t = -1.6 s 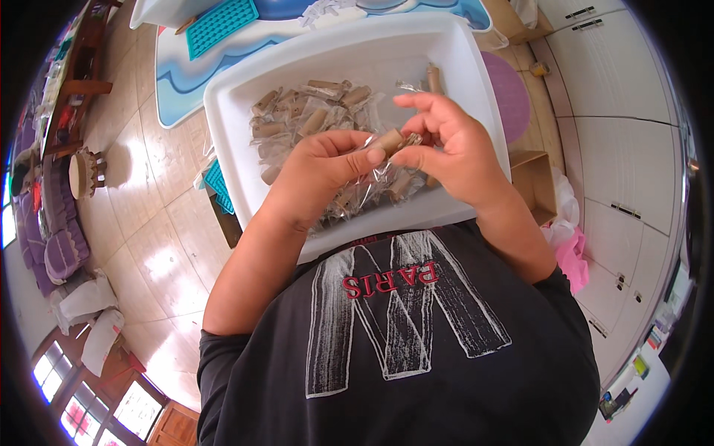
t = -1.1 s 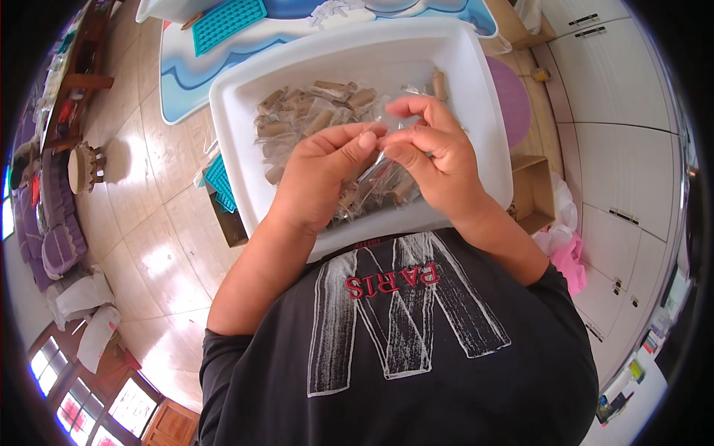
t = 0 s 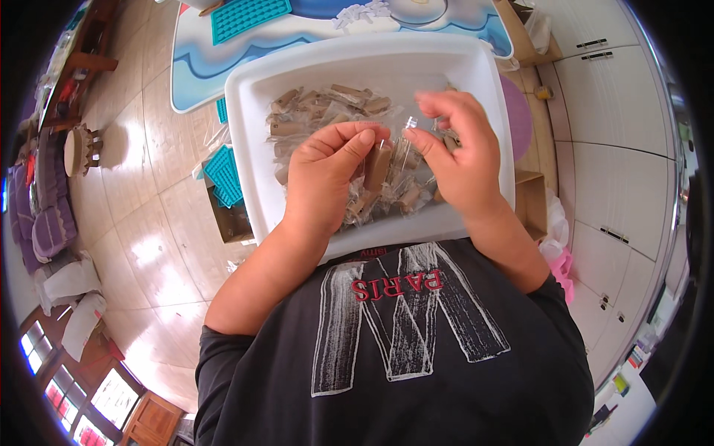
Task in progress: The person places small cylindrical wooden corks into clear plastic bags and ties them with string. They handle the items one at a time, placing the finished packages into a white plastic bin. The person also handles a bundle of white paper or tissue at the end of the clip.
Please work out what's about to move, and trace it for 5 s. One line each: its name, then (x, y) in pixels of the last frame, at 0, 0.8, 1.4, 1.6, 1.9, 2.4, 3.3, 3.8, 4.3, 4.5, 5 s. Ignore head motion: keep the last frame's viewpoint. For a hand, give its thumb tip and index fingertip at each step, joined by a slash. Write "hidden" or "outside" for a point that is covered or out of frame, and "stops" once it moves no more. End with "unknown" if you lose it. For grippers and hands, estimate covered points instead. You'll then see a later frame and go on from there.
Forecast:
brown wooden cork: (378, 165) (365, 163) (358, 168) (363, 169) (361, 176) (337, 154) hidden hidden hidden hidden hidden
small clear plastic bag: (383, 163) (369, 159) (362, 159) (364, 162) (363, 168) (341, 145) hidden hidden hidden hidden hidden
thick rubber-banded bundle of plastic bags: hidden hidden hidden hidden hidden hidden hidden hidden outside outside (168, 50)
left hand: (368, 133)/(377, 128) (351, 132)/(358, 127) (339, 134)/(344, 128) (339, 135)/(344, 129) (328, 141)/(340, 140) (315, 133)/(305, 112) outside outside outside outside (137, 85)/(165, 56)
right hand: (410, 135)/(417, 101) (457, 84)/(443, 88) (392, 127)/(389, 128) (387, 130)/(384, 132) (387, 132)/(383, 132) (368, 128)/(367, 129) (535, 150)/(524, 147) (513, 155)/(506, 153) (512, 155)/(505, 153) (510, 156)/(505, 155) (488, 117)/(503, 83)

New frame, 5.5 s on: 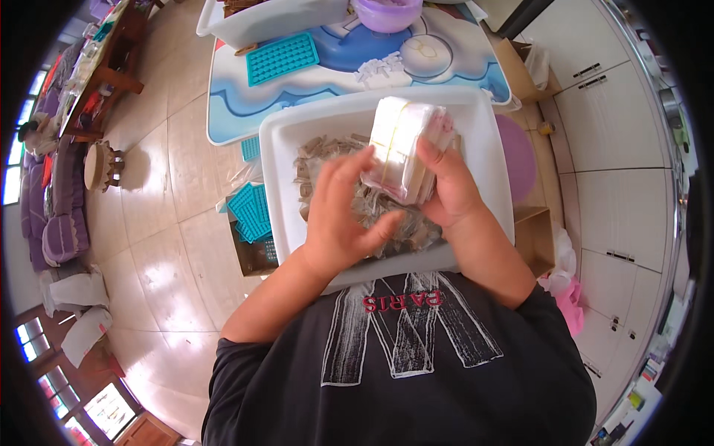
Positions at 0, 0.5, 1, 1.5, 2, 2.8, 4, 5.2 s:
thick rubber-banded bundle of plastic bags: (406, 149) (393, 160) (393, 155) (367, 154) (372, 159) (360, 165) (363, 181) (351, 173)
left hand: (393, 208)/(365, 146) (405, 202)/(361, 157) (388, 192)/(366, 148) (370, 179)/(349, 128) (370, 183)/(339, 129) (333, 164)/(362, 142) (374, 183)/(347, 143) (317, 154)/(356, 142)
right hand: (429, 134)/(397, 120) (414, 137)/(388, 130) (394, 155)/(396, 123) (386, 181)/(379, 132) (399, 182)/(380, 132) (384, 170)/(368, 169) (385, 165)/(387, 144) (395, 168)/(395, 164)

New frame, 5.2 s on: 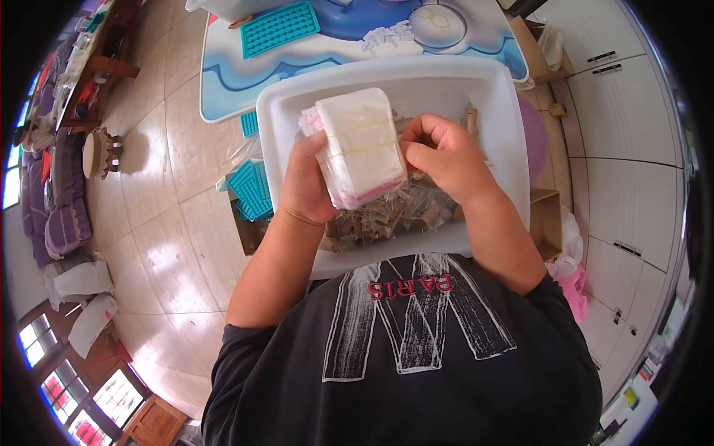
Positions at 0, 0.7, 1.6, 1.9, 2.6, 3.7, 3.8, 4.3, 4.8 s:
thick rubber-banded bundle of plastic bags: (357, 148) (374, 155) (391, 186) (384, 184) (214, 84) (204, 31) (207, 28) (208, 20) (208, 20)
thin stack of clear bags with pink strips: hidden hidden (412, 170) (419, 157) (462, 116) (430, 143) (426, 145) (417, 101) (363, 127)
left hand: (319, 128)/(362, 114) (382, 161)/(359, 116) (383, 168)/(390, 151) (370, 160)/(387, 142) (196, 75)/(213, 56) (177, 21)/(200, 18) (179, 19)/(201, 17) (200, 64)/(227, 70) (368, 138)/(377, 114)
right hand: (406, 143)/(406, 139) (410, 142)/(408, 96) (408, 152)/(419, 145) (435, 121)/(442, 124) (509, 92)/(483, 103) (468, 110)/(455, 120) (466, 111)/(453, 122) (474, 101)/(456, 111) (399, 163)/(411, 139)

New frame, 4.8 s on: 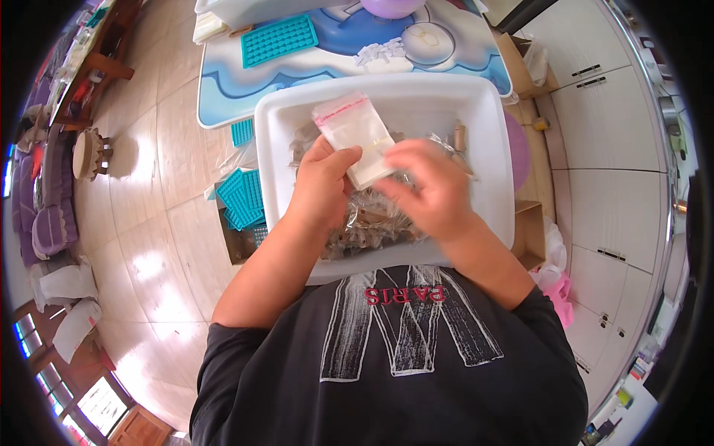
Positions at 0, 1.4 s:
thin stack of clear bags with pink strips: (356, 139) (383, 157)
left hand: (360, 150)/(368, 128) (373, 161)/(360, 151)
right hand: (388, 174)/(400, 151) (410, 137)/(416, 120)

